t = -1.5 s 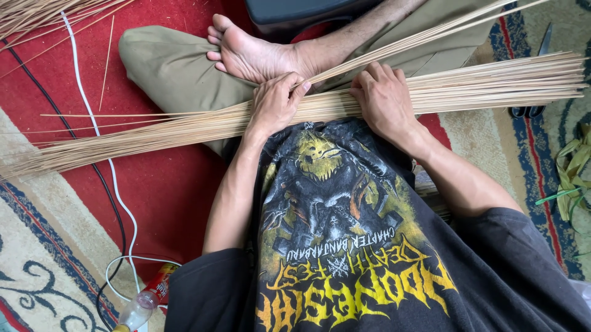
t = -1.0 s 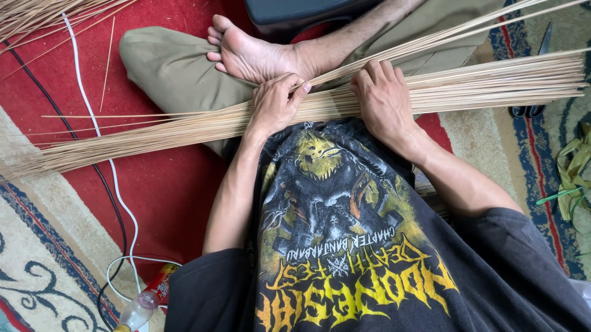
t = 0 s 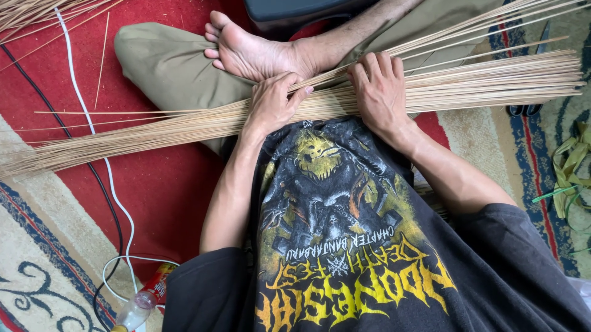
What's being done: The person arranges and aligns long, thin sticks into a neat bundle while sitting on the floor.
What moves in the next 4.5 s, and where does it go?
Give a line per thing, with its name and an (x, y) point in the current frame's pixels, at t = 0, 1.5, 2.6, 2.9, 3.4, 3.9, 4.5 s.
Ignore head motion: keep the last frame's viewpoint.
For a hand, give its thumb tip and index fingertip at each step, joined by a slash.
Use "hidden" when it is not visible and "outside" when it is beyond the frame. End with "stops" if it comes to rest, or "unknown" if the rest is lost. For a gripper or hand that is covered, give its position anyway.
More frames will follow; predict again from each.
bundle of long thin sticks: (323, 102) (323, 103) (323, 104) (317, 104) (317, 105) (316, 107) (310, 109)
left hand: (310, 87)/(299, 84) (308, 81)/(299, 84) (310, 84)/(300, 84) (311, 86)/(302, 87) (311, 88)/(304, 90) (307, 94)/(305, 86) (301, 98)/(302, 85)
right hand: (349, 73)/(355, 66) (352, 86)/(359, 86) (344, 70)/(349, 66) (319, 79)/(325, 64) (321, 71)/(328, 72) (319, 75)/(323, 81) (312, 74)/(312, 75)

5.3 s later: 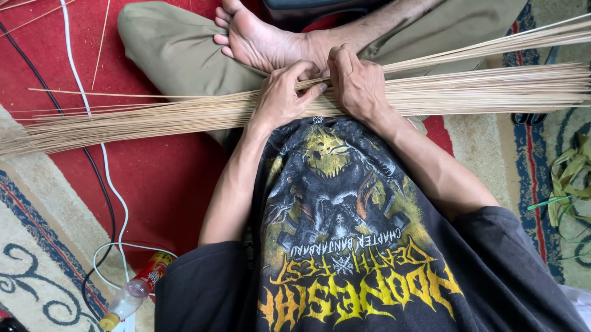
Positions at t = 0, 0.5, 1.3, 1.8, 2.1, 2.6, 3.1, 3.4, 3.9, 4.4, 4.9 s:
bundle of long thin sticks: (320, 103) (316, 100) (307, 102) (309, 102) (309, 101) (323, 101) (328, 99) (331, 100) (335, 101) (334, 101) (330, 104)
left hand: (321, 88)/(314, 65) (299, 62)/(303, 62) outside outside/(224, 16) (312, 38)/(292, 42) (321, 88)/(317, 85) (322, 81)/(319, 81) (322, 86)/(319, 86) (328, 95)/(318, 89) (326, 89)/(317, 92) (326, 85)/(316, 87)
right hand: (333, 62)/(336, 59) (331, 59)/(336, 61) (328, 64)/(334, 63) (327, 67)/(334, 66) (328, 65)/(334, 63) (327, 65)/(332, 56) (360, 84)/(367, 82) (362, 92)/(368, 87) (360, 86)/(368, 85) (358, 80)/(368, 76) (354, 93)/(361, 88)

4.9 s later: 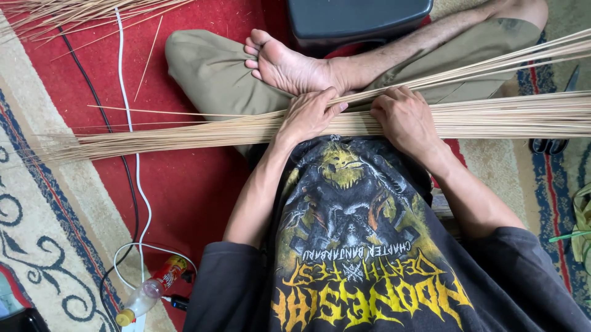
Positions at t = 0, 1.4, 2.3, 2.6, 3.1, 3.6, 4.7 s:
bundle of long thin sticks: (346, 123) (350, 118) (353, 116) stops
right hand: (370, 112)/(377, 108) (375, 107)/(380, 105) (374, 109)/(382, 105) (375, 106)/(383, 101) (376, 103)/(382, 97) (376, 98)/(382, 96) (374, 103)/(379, 101)

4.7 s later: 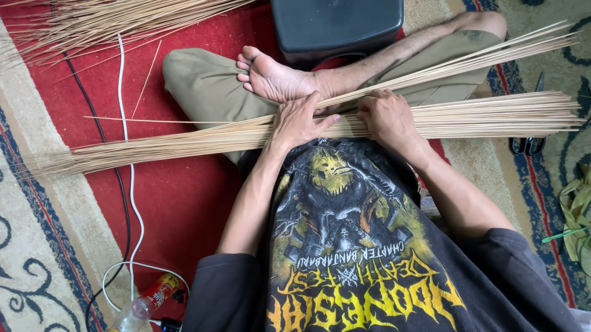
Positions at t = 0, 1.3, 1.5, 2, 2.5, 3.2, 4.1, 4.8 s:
left hand: (334, 118)/(318, 111) (332, 117)/(316, 111) (331, 115)/(316, 110) (330, 110)/(316, 108) (327, 109)/(316, 108) (325, 108)/(321, 102) (330, 116)/(322, 104) (328, 109)/(320, 107)
right hand: (359, 115)/(363, 113) (355, 109)/(362, 108) (354, 108)/(359, 105) (352, 99)/(356, 101) (351, 99)/(357, 98) (352, 110)/(359, 108) (354, 109)/(362, 106) (353, 102)/(362, 99)

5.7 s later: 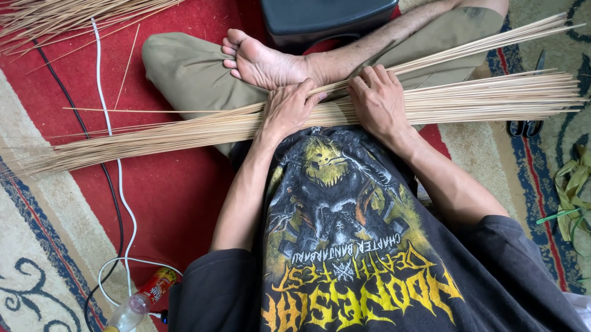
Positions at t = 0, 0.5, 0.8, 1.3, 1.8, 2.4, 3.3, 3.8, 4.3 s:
left hand: (321, 93)/(312, 94) (320, 91)/(311, 91) (324, 99)/(312, 89) (324, 103)/(313, 87) (323, 100)/(312, 90) (323, 97)/(309, 96) (322, 92)/(310, 92) (326, 102)/(311, 80) (327, 103)/(311, 80)
right hand: (347, 86)/(355, 87) (344, 98)/(354, 96) (349, 101)/(356, 100) (348, 101)/(353, 99) (347, 98)/(355, 96) (344, 91)/(355, 91) (344, 89)/(355, 90) (346, 101)/(351, 99) (346, 101)/(351, 99)

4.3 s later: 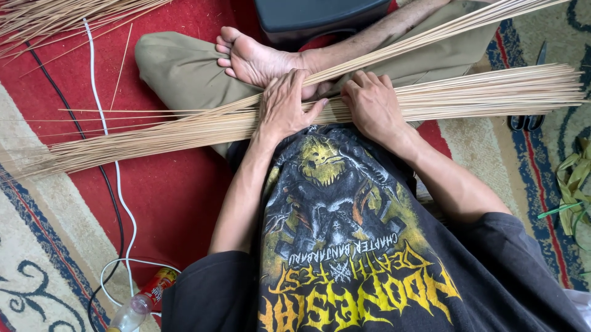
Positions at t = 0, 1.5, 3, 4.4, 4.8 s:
bundle of long thin sticks: (330, 111) (326, 109) (333, 118) (344, 120) (344, 118)
left hand: (324, 101)/(308, 78) (321, 92)/(312, 88) (326, 102)/(313, 94) (341, 112)/(323, 96) (338, 107)/(324, 94)
right hand: (344, 99)/(348, 97) (343, 94)/(350, 93) (349, 92)/(356, 90) (356, 104)/(361, 104) (354, 100)/(359, 99)

